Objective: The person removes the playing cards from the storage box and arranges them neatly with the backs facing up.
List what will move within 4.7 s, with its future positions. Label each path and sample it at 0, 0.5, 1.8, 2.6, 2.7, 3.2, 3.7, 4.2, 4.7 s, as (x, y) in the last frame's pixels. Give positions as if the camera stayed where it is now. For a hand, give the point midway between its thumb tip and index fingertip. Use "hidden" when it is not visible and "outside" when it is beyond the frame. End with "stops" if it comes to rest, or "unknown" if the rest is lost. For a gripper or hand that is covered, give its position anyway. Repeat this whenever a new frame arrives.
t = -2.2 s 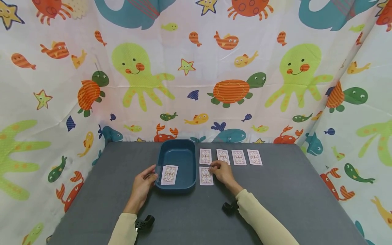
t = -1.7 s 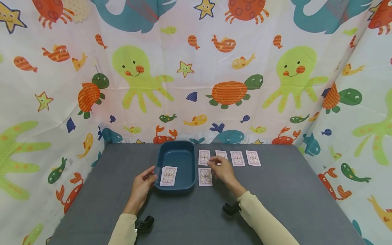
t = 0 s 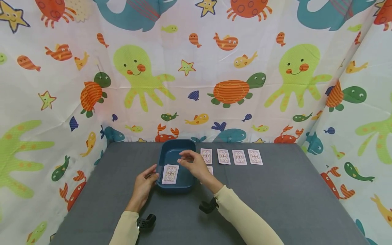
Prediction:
pink-backed playing card: (171, 174) (171, 174) (171, 174) (172, 174) (171, 174) (172, 174) (170, 172) (170, 169) (170, 163)
right hand: (181, 157) (176, 158) (175, 167) (176, 169) (176, 170) (176, 170) (176, 166) (176, 160) (177, 154)

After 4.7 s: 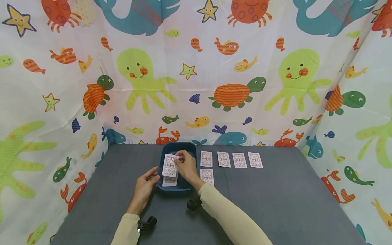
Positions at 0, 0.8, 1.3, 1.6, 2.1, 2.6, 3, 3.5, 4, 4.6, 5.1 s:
pink-backed playing card: (170, 165) (186, 164) (201, 170) (209, 173) (222, 176) (224, 177) (227, 178) stops
right hand: (177, 156) (193, 154) (207, 161) (215, 164) (226, 166) (230, 168) (232, 169) (231, 170) (231, 169) (224, 162) (209, 157)

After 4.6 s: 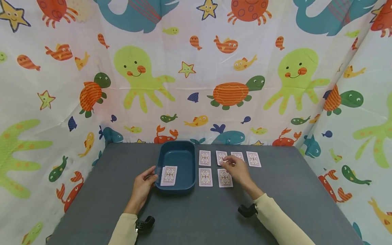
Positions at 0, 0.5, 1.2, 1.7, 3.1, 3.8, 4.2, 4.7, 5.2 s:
right hand: (223, 161) (208, 157) (182, 159) (175, 159) (173, 165) (174, 170) stops

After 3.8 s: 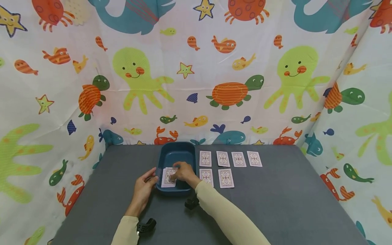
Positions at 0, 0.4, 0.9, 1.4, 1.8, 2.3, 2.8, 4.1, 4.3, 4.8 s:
pink-backed playing card: (170, 177) (171, 177) (171, 177) (171, 176) (170, 174) (170, 169) (173, 165) (206, 177) (213, 177) (226, 178)
right hand: (174, 171) (175, 173) (176, 173) (176, 172) (176, 166) (177, 160) (181, 156) (212, 166) (218, 166) (231, 167)

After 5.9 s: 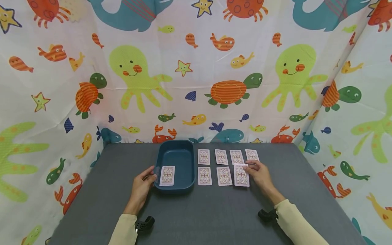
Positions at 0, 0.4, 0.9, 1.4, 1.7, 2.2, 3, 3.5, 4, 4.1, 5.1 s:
right hand: (245, 165) (247, 166) (245, 166) (245, 167) (245, 167) (247, 164) (240, 160) (227, 157) (212, 158) (210, 158) (183, 156)

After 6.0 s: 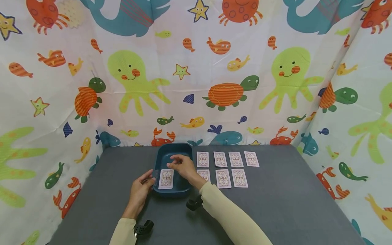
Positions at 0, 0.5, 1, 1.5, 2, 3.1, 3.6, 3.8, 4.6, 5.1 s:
pink-backed playing card: (167, 179) (167, 179) (167, 179) (167, 179) (167, 179) (166, 176) (166, 172) (166, 170) (176, 169) (192, 173)
right hand: (171, 161) (170, 163) (170, 167) (171, 171) (172, 173) (172, 170) (172, 163) (172, 160) (183, 158) (198, 162)

